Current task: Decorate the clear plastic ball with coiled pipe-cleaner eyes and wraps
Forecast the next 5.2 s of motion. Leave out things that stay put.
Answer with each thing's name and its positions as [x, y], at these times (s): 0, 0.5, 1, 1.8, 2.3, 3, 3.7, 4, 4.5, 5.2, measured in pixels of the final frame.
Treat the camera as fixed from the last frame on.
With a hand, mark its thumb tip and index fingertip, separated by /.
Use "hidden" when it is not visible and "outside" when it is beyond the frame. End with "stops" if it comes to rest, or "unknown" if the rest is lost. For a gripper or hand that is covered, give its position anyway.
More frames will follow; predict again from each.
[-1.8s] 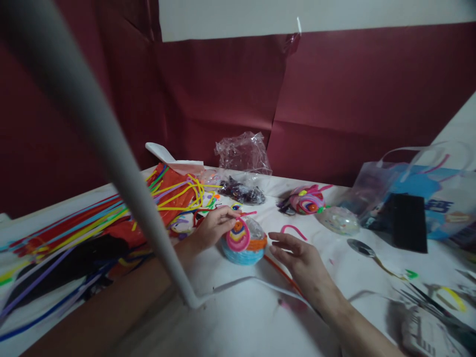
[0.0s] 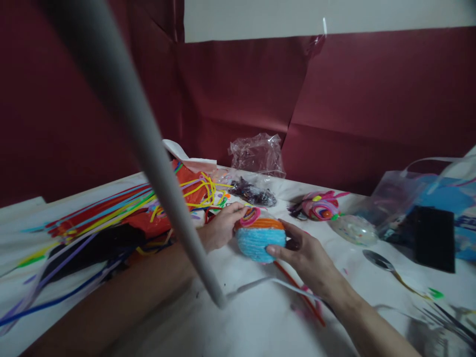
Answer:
clear plastic ball wrapped in blue and orange pipe cleaners: [261, 240] [255, 247] [258, 252] [273, 261] [278, 262] [278, 262] [280, 258] [280, 257] [275, 255] [280, 263]
pink coiled pipe-cleaner eye: [250, 216] [249, 235] [246, 241] [273, 272] [253, 297] stops
pink coiled pipe-cleaner eye: hidden [262, 219] [270, 226] hidden hidden hidden hidden hidden hidden hidden
left hand: [252, 208]/[250, 213] [258, 222]/[255, 221] [259, 229]/[259, 226] [271, 233]/[277, 240] [279, 276]/[277, 236] [282, 276]/[281, 241] [282, 271]/[272, 230] [284, 276]/[277, 234] [271, 269]/[274, 230] [280, 273]/[281, 235]
right hand: [266, 243]/[270, 220] [265, 263]/[271, 238] [258, 262]/[264, 231] [291, 259]/[285, 241] [291, 262]/[282, 242] [289, 272]/[282, 241] [288, 268]/[283, 242] [286, 271]/[284, 243] [291, 270]/[289, 251] [299, 269]/[304, 287]

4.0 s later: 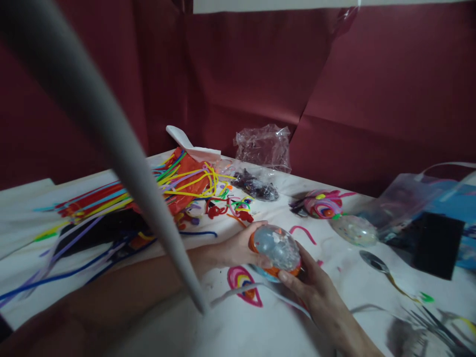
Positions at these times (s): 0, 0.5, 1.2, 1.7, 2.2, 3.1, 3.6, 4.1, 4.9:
clear plastic ball wrapped in blue and orange pipe cleaners: [275, 252] [271, 249] [275, 257] [278, 252] [278, 248] [278, 248] [283, 257] stops
pink coiled pipe-cleaner eye: [245, 286] [245, 286] [245, 286] [245, 286] [241, 284] [267, 260] [284, 245] [283, 241] [281, 239]
left hand: [277, 271]/[275, 229] [265, 263]/[273, 225] [274, 268]/[278, 231] [279, 255]/[275, 231] [274, 249]/[270, 228] [276, 247]/[275, 224] [281, 233]/[284, 232] [285, 246]/[280, 230] [282, 235]/[280, 230]
right hand: [280, 266]/[281, 238] [284, 265]/[285, 246] [293, 264]/[296, 280] [328, 271]/[335, 284] [256, 289]/[255, 291] unknown

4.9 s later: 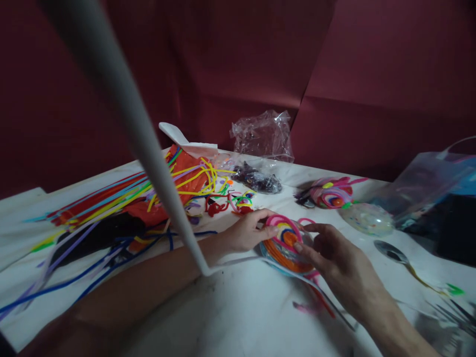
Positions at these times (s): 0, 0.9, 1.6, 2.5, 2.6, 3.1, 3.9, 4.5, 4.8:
left hand: [286, 230]/[284, 225] [290, 246]/[288, 216] [295, 254]/[294, 221] [296, 262]/[295, 231] [297, 264]/[295, 232] [296, 265]/[294, 228] [287, 233]/[282, 219] [289, 243]/[289, 219] [289, 245]/[289, 217]

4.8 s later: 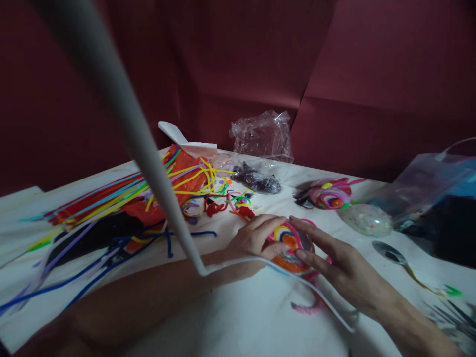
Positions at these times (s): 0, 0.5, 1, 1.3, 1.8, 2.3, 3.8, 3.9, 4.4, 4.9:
clear plastic ball wrapped in blue and orange pipe cleaners: [290, 249] [291, 250] [292, 250] [292, 249] [284, 242] stops
pink coiled pipe-cleaner eye: [285, 237] [286, 239] [289, 237] [286, 235] [272, 223] stops
pink coiled pipe-cleaner eye: hidden hidden hidden hidden hidden [303, 224] [325, 229] [322, 234] [306, 246] [306, 241]
left hand: [288, 246]/[287, 218] [288, 247]/[286, 222] [289, 250]/[297, 233] [293, 258]/[297, 236] [287, 263]/[286, 228] [287, 262]/[288, 231] [295, 268]/[288, 223] [296, 270]/[287, 223] [297, 270]/[293, 228] [297, 270]/[291, 226]
right hand: [295, 247]/[285, 221] [295, 246]/[289, 220] [297, 245]/[292, 219] [294, 243]/[291, 217] [311, 225]/[302, 209] [294, 230]/[295, 230] [312, 238]/[311, 241] [318, 242]/[313, 230] [327, 259]/[295, 219] [313, 236]/[308, 240]

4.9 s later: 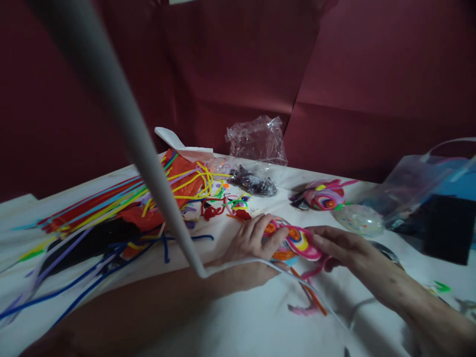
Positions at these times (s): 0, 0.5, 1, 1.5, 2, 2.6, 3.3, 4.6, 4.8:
clear plastic ball wrapped in blue and orange pipe cleaners: [280, 246] [283, 249] [287, 248] [289, 252] [287, 251] [287, 248] [290, 249] [275, 247] [275, 248]
pink coiled pipe-cleaner eye: [271, 228] [275, 232] [276, 234] [278, 236] [274, 233] [275, 220] [287, 219] [300, 227] [295, 226]
pink coiled pipe-cleaner eye: [301, 243] [301, 246] [302, 242] [306, 247] [305, 260] [287, 256] [278, 251] [262, 229] [261, 224]
left hand: [294, 272]/[287, 228] [297, 278]/[292, 231] [301, 285]/[294, 232] [297, 293]/[293, 235] [293, 263]/[296, 241] [273, 242]/[286, 237] [279, 242]/[289, 235] [259, 224]/[269, 220] [273, 235]/[270, 221]
right hand: [308, 238]/[304, 242] [294, 228]/[295, 234] [293, 226]/[295, 230] [292, 232]/[296, 231] [301, 244]/[305, 245] [292, 245]/[288, 225] [282, 248]/[289, 227] [301, 226]/[299, 229] [297, 226]/[295, 230]

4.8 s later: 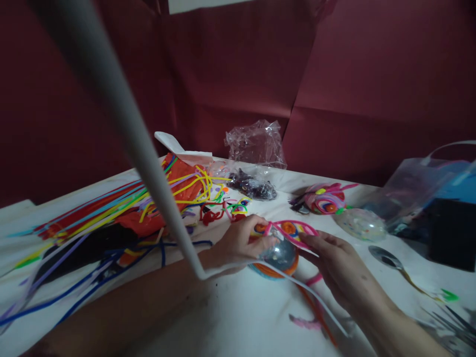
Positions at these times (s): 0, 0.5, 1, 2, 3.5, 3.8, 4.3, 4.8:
clear plastic ball wrapped in blue and orange pipe cleaners: [274, 254] [265, 238] [263, 232] hidden [270, 250] stops
pink coiled pipe-cleaner eye: [295, 232] [305, 224] [311, 226] [311, 233] [289, 240] [287, 238] [278, 231] [275, 230]
pink coiled pipe-cleaner eye: [260, 229] [245, 217] hidden hidden [262, 229] [263, 227] hidden hidden
left hand: [273, 241]/[269, 226] [265, 233]/[257, 214] [257, 210]/[266, 215] unknown
right hand: [296, 232]/[295, 235] [310, 224]/[303, 226] [317, 226]/[308, 229] [314, 238]/[317, 239] [282, 233]/[280, 230] [284, 231]/[281, 226] [283, 231]/[276, 232] [275, 233]/[272, 231]

